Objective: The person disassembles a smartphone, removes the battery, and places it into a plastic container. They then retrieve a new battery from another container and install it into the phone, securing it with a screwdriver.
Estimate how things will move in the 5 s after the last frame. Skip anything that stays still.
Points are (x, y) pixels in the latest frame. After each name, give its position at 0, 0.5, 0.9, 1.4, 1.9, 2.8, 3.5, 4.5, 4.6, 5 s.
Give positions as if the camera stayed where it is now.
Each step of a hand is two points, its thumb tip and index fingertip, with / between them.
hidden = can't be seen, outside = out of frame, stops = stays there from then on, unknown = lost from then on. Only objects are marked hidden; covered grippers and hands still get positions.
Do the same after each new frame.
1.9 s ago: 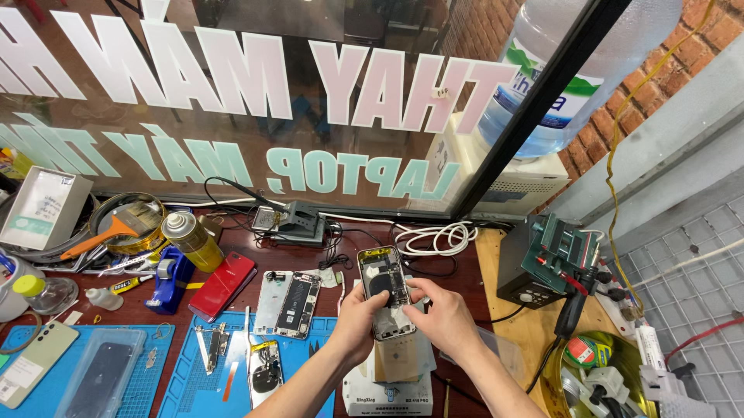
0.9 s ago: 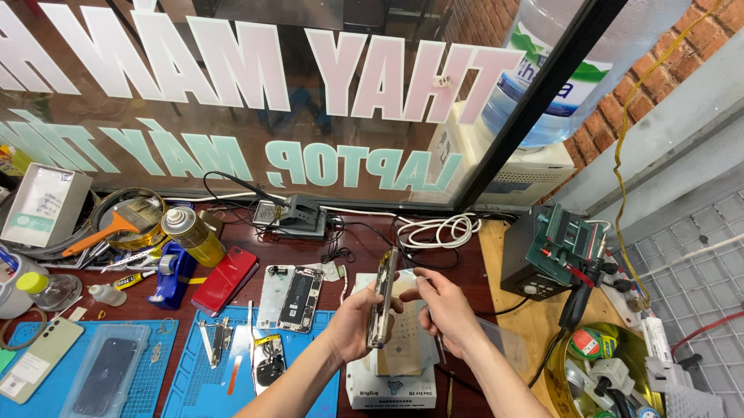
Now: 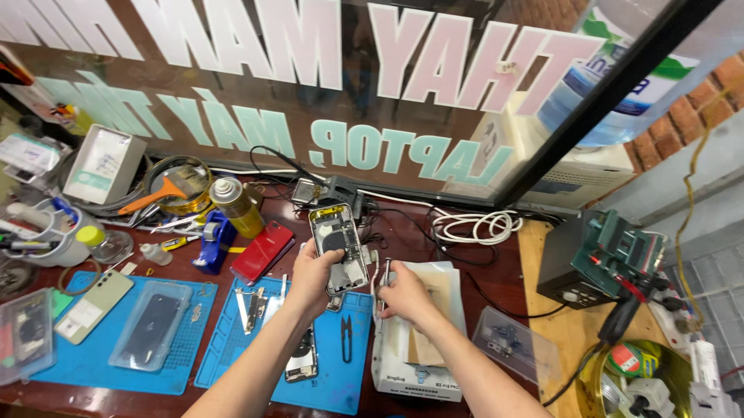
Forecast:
opened phone chassis with yellow tape: (338, 247) (242, 272) (235, 285) (245, 282) (343, 250) (391, 254) (396, 254) (401, 272) (400, 274) (409, 283)
small silver screwdriver: (385, 284) (345, 299) (347, 312) stops
long metal tweezers: (282, 293) (269, 287) (262, 284) (276, 243) (393, 257) (483, 301) (474, 278) (481, 287) (478, 289) (456, 255)
left hand: (341, 254)/(340, 239) (244, 275)/(241, 260) (234, 287)/(233, 273) (247, 281)/(249, 267) (348, 256)/(343, 239) (398, 262)/(392, 246) (404, 263)/(404, 249) (406, 277)/(409, 264) (404, 270)/(408, 264) (412, 283)/(415, 275)
right hand: (379, 289)/(379, 272) (350, 312)/(359, 304) (287, 311)/(291, 309) (293, 261)/(304, 259) (390, 261)/(392, 254) (439, 275)/(439, 262) (437, 265)/(439, 257) (442, 266)/(439, 257) (442, 271)/(438, 263) (444, 265)/(436, 252)

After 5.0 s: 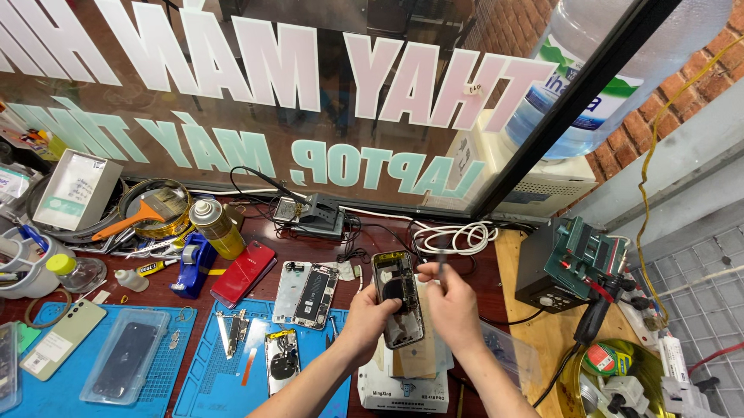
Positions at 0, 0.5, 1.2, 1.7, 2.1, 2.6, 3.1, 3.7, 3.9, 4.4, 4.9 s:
opened phone chassis with yellow tape: (398, 300) (403, 295) (410, 310) (410, 312) (413, 315) (422, 328) (404, 316) (415, 320) (415, 320) (414, 319) (401, 321)
long metal tweezers: (441, 273) (409, 265) (426, 267) (435, 293) (419, 293) (413, 299) (551, 382) (523, 385) (522, 385) (539, 311) (443, 292)
left hand: (400, 300)/(404, 292) (415, 318)/(416, 301) (409, 325)/(415, 306) (410, 304)/(417, 298) (410, 318)/(418, 306) (417, 328)/(425, 321) (398, 315)/(404, 308) (408, 318)/(416, 311) (409, 318)/(417, 311) (406, 318)/(412, 307) (393, 317)/(380, 294)
right hand: (431, 281)/(423, 269) (414, 289)/(420, 271) (425, 286)/(427, 277) (429, 299)/(432, 289) (418, 303)/(418, 284) (433, 317)/(427, 287) (540, 379)/(548, 370) (525, 383)/(527, 375) (530, 387)/(530, 381) (515, 317)/(510, 318) (441, 305)/(438, 303)

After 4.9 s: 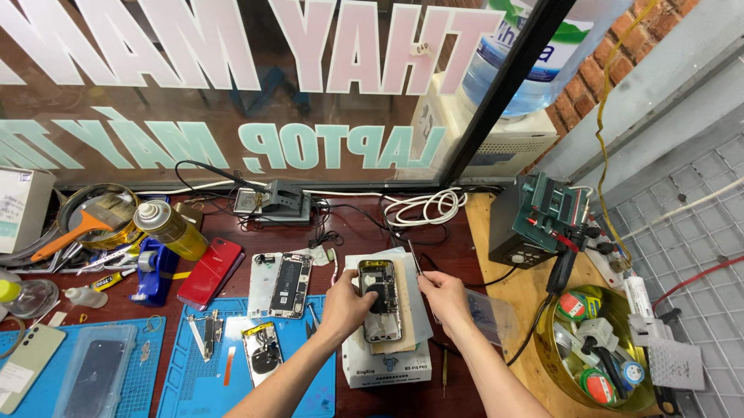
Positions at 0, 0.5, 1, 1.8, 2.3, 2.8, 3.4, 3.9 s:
long metal tweezers: (417, 265) (306, 255) (284, 343) (292, 338) stops
flat silver metal strip: (196, 337) (196, 337) (196, 337) (196, 337) (191, 321) (326, 258) (392, 275) (402, 279)
left hand: (372, 295)/(356, 274) (324, 256)/(331, 265) (299, 336)/(292, 344) (193, 330)/(187, 334) (206, 325)/(193, 331) (320, 247)/(321, 233) (373, 275)/(372, 267) (387, 303)/(381, 279)
right hand: (419, 278)/(416, 276) (330, 276)/(331, 267) (393, 240)/(389, 234) (348, 275)/(344, 271) (344, 272)/(340, 267) (357, 269)/(354, 257) (420, 267)/(419, 267) (410, 276)/(408, 273)

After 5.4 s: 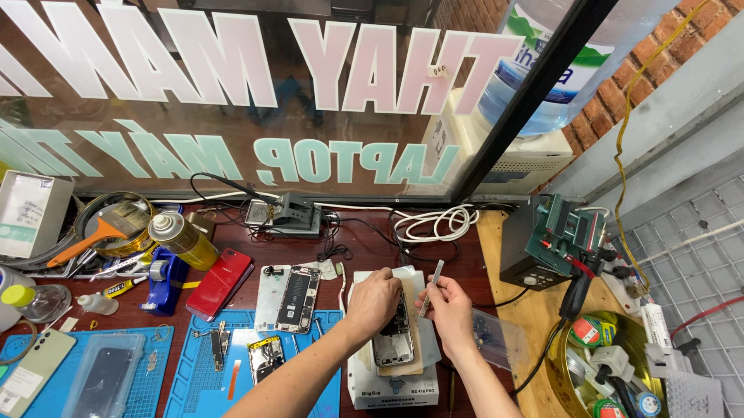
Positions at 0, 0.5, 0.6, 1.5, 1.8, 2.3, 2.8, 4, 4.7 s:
flat silver metal strip: (431, 288) (392, 274) (391, 272) (390, 272) (389, 274) (388, 273) (389, 272) (467, 315) (510, 370)
left hand: (397, 291)/(395, 292) (370, 269)/(367, 267) (369, 271)/(366, 264) (374, 282)/(370, 272) (376, 285)/(372, 275) (373, 283)/(370, 275) (376, 285)/(372, 278) (465, 323)/(466, 310) (464, 329)/(468, 323)
right hand: (431, 285)/(426, 279) (408, 287)/(406, 279) (402, 287)/(401, 277) (396, 287)/(403, 290) (397, 288)/(401, 282) (403, 281)/(401, 278) (400, 287)/(403, 286) (473, 327)/(476, 313) (514, 366)/(515, 366)

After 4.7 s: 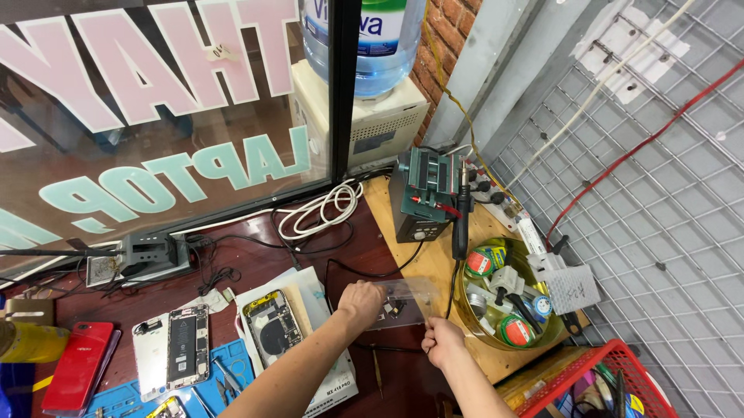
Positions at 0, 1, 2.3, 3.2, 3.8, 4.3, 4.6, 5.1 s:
opened phone chassis with yellow tape: (276, 330) (276, 330) (263, 349) (278, 336) (273, 341) (278, 336) stops
flat silver metal strip: (427, 323) (334, 287) (282, 313) (307, 304) (316, 303) (313, 302) (309, 298) (312, 294)
left hand: (371, 304)/(374, 297) (263, 310)/(267, 305) (251, 315)/(255, 313) (260, 323)/(264, 300) (274, 318)/(268, 299) (265, 300)/(270, 295) stops
right hand: (429, 318)/(431, 318) (336, 279)/(329, 289) (283, 318)/(283, 302) (300, 299)/(306, 303) (303, 298)/(310, 303) (299, 296)/(306, 302) (300, 293)/(307, 298) (306, 289)/(306, 294)

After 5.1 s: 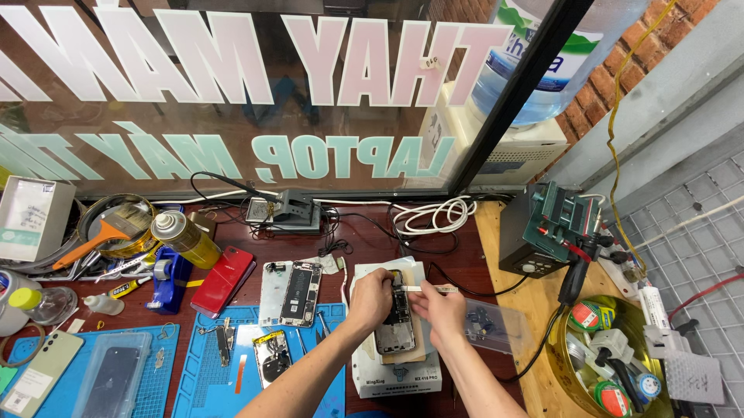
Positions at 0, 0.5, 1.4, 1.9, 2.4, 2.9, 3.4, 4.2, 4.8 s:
left hand: (387, 279)/(391, 276) (397, 292)/(394, 279) (393, 284)/(396, 280) stops

